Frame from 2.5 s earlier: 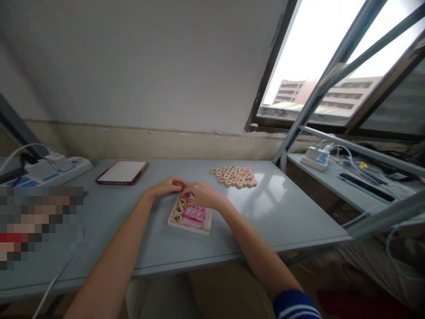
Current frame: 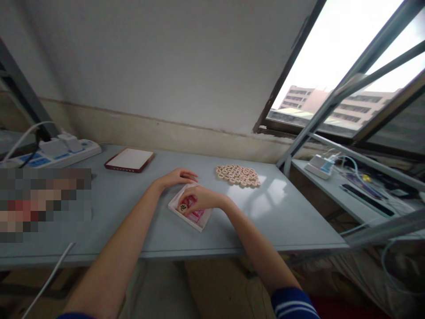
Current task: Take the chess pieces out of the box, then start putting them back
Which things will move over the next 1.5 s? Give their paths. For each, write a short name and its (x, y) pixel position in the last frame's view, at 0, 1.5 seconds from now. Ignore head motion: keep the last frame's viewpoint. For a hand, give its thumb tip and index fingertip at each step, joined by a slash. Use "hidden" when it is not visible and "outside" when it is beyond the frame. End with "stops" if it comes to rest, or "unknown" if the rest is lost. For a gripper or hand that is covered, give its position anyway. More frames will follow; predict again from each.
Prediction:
handful of round wooden chess pieces: (185, 206) (201, 186)
right hand: (187, 211)/(182, 204) (198, 196)/(193, 186)

